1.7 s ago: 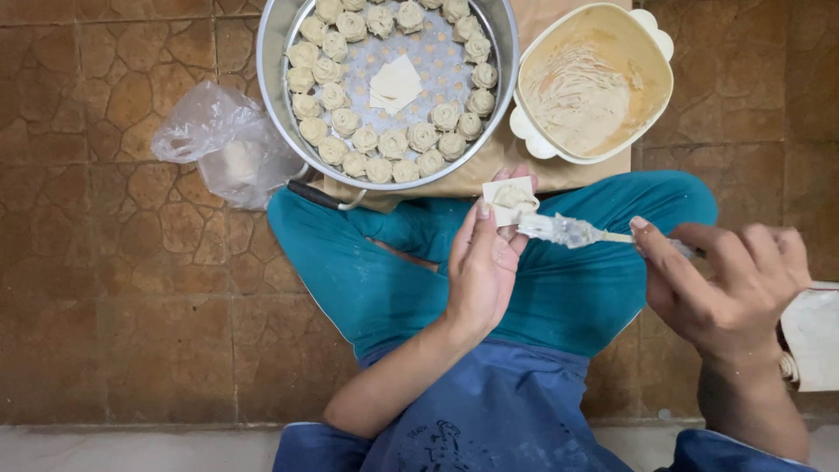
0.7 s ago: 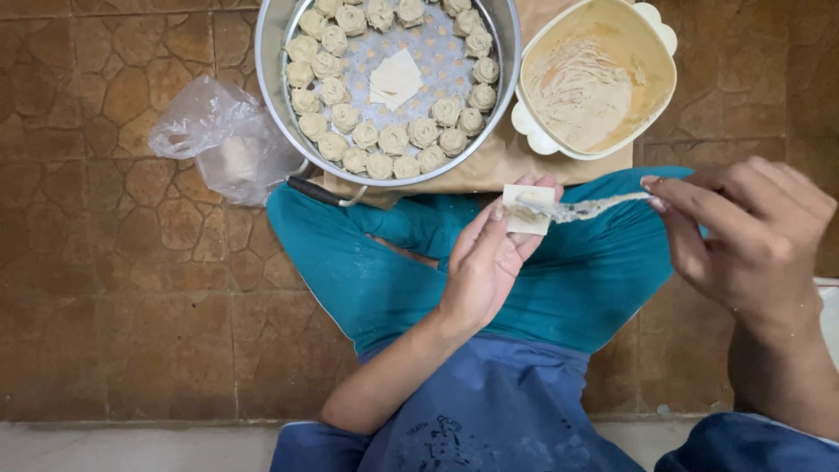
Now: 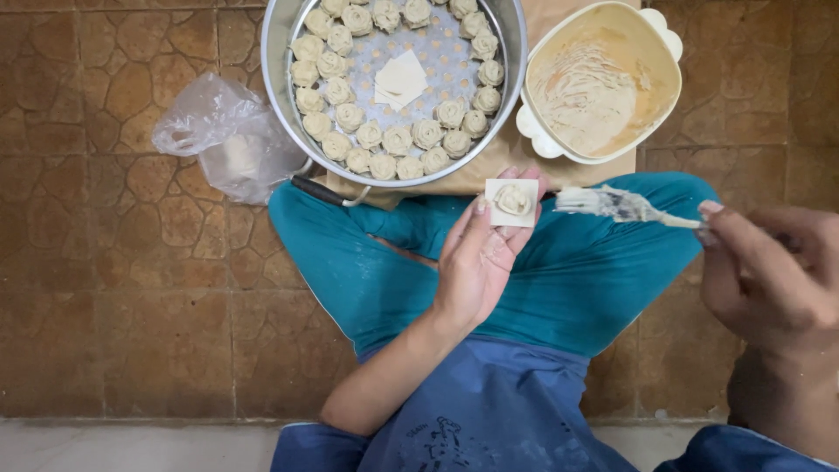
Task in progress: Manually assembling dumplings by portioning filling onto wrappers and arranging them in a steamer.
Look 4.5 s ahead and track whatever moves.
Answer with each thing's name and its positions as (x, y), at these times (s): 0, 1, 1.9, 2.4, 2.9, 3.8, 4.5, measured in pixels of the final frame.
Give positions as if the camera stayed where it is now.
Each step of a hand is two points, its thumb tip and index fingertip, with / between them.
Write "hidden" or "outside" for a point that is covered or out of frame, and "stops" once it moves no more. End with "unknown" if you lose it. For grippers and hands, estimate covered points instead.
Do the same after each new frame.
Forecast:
metal fork: (645, 212) (606, 125) (600, 123) (604, 123) (629, 112) (625, 207) (638, 237)
square dumpling wrapper with filling: (511, 202) (504, 184) (534, 166) (536, 165) (535, 166) (543, 211) (556, 260)
left hand: (484, 203)/(514, 170) (480, 180)/(504, 160) (517, 156)/(540, 146) (519, 155)/(542, 143) (520, 161)/(542, 145) (525, 213)/(554, 182) (530, 257)/(577, 243)
right hand: (716, 217)/(710, 210) (625, 116)/(647, 116) (628, 109)/(628, 110) (631, 115)/(634, 108) (666, 104)/(662, 107) (684, 202)/(668, 197) (715, 219)/(676, 222)

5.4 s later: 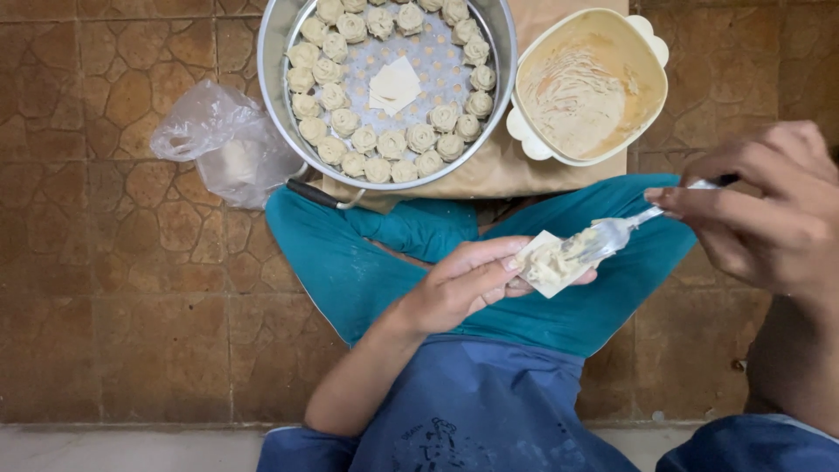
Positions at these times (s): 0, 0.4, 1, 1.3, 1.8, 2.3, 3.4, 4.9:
metal fork: (629, 224) (638, 232) (630, 233) (617, 220) (621, 225) (632, 225) (609, 211) (594, 221)
square dumpling wrapper with filling: (551, 264) (543, 241) (540, 233) (533, 228) (522, 222) (531, 221) (526, 214) (505, 200)
left hand: (515, 266)/(556, 244) (514, 247)/(555, 208) (510, 244)/(550, 212) (509, 224)/(540, 211) (494, 219)/(539, 195) (500, 234)/(539, 218) (502, 209)/(532, 205) (485, 212)/(516, 174)
right hand: (673, 199)/(658, 197) (708, 197)/(694, 211) (700, 205)/(682, 220) (679, 198)/(657, 205) (675, 204)/(665, 218) (698, 203)/(682, 218) (662, 196)/(644, 207) (647, 215)/(622, 221)

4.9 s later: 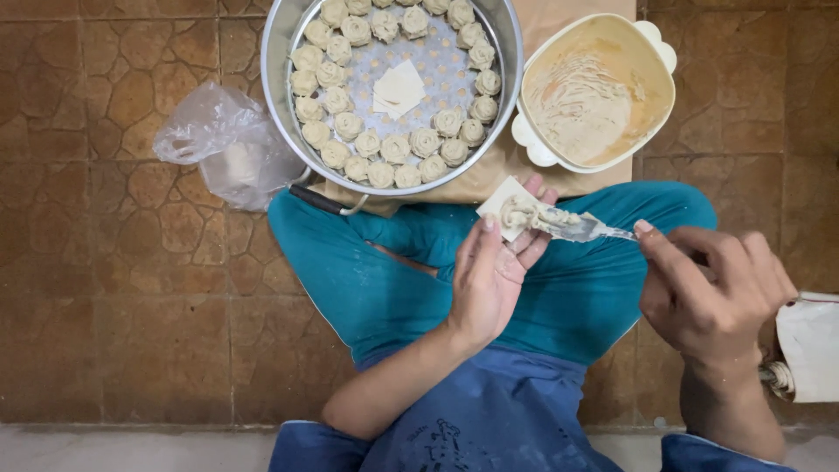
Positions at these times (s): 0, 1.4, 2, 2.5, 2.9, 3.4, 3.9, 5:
metal fork: (603, 231) (605, 208) (603, 228) (600, 224) (618, 232) (637, 227) (612, 236) (640, 231)
square dumpling wrapper with filling: (513, 208) (520, 209) (515, 205) (517, 210) (514, 219) (516, 221) (524, 223) (528, 230)
left hand: (493, 220)/(524, 182) (498, 214)/(534, 212) (499, 220)/(532, 189) (499, 227)/(529, 233) (491, 231)/(490, 272) (496, 239)/(486, 280) (497, 246)/(521, 266) (501, 239)/(534, 231)
right hand: (657, 226)/(632, 232) (669, 204)/(634, 207) (688, 231)/(648, 227) (665, 246)/(659, 242) (668, 233)/(663, 239) (722, 224)/(689, 219) (718, 233)/(664, 227) (760, 235)/(694, 222)

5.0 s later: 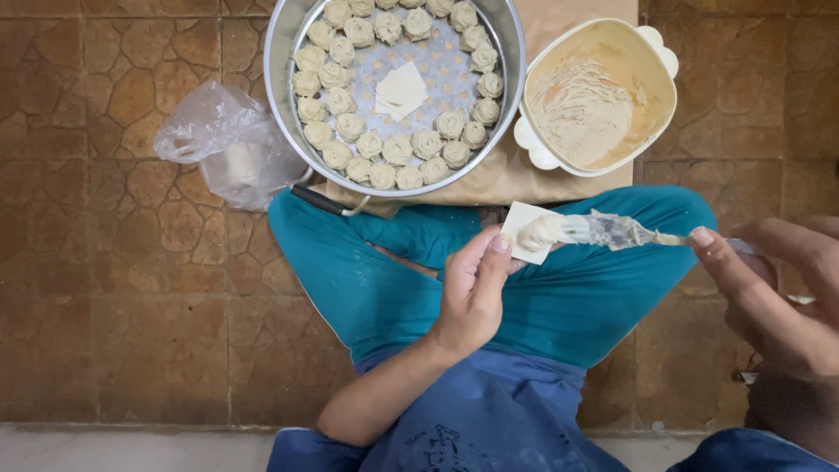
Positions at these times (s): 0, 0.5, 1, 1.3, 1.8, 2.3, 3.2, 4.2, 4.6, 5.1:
metal fork: (644, 235) (615, 225) (614, 240) (611, 258) (615, 252) (618, 240) (634, 234) (621, 211) (628, 224) (621, 216)
square dumpling wrapper with filling: (531, 232) (520, 233) (529, 241) (536, 250) (533, 258) (527, 249) (508, 228) (524, 216) (524, 218) (527, 226)
left hand: (505, 241)/(537, 233) (494, 249)/(532, 233) (506, 251)/(538, 231) (507, 257)/(550, 246) (499, 263)/(539, 253) (495, 261)/(530, 249) (480, 244)/(516, 214) (500, 230)/(540, 210) (499, 241)/(530, 227) (496, 218)/(528, 211)
right hand: (764, 240)/(698, 226) (704, 273)/(684, 252) (704, 254)/(661, 234) (702, 267)/(667, 246) (719, 240)/(661, 234) (728, 228)/(663, 225) (727, 246)/(688, 225) (705, 230)/(663, 205) (718, 248)/(666, 228) (738, 228)/(663, 207)

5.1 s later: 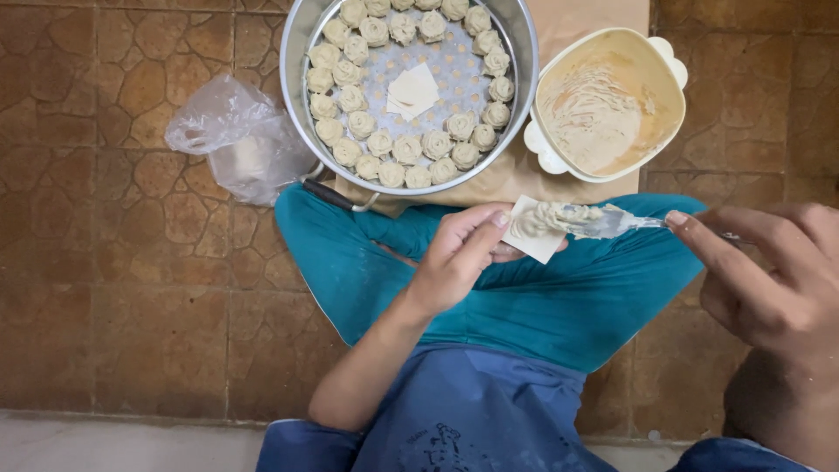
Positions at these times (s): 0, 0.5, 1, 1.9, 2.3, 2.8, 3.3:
metal fork: (629, 222) (628, 223) (609, 228) (607, 231) (594, 240) (610, 235) (614, 231)
square dumpling wrapper with filling: (536, 228) (536, 221) (525, 224) (523, 216) (516, 213) (526, 218) (528, 216)
left hand: (507, 219)/(538, 214) (508, 241)/(532, 208) (493, 211)/(525, 195) (503, 227)/(536, 209) (494, 222)/(529, 195) (499, 221)/(519, 230) (500, 214)/(528, 210)
right hand: (745, 236)/(672, 214) (712, 259)/(660, 232) (672, 247)/(646, 233) (685, 273)/(642, 244) (670, 268)/(625, 248) (681, 265)/(649, 241) (674, 249)/(648, 239)

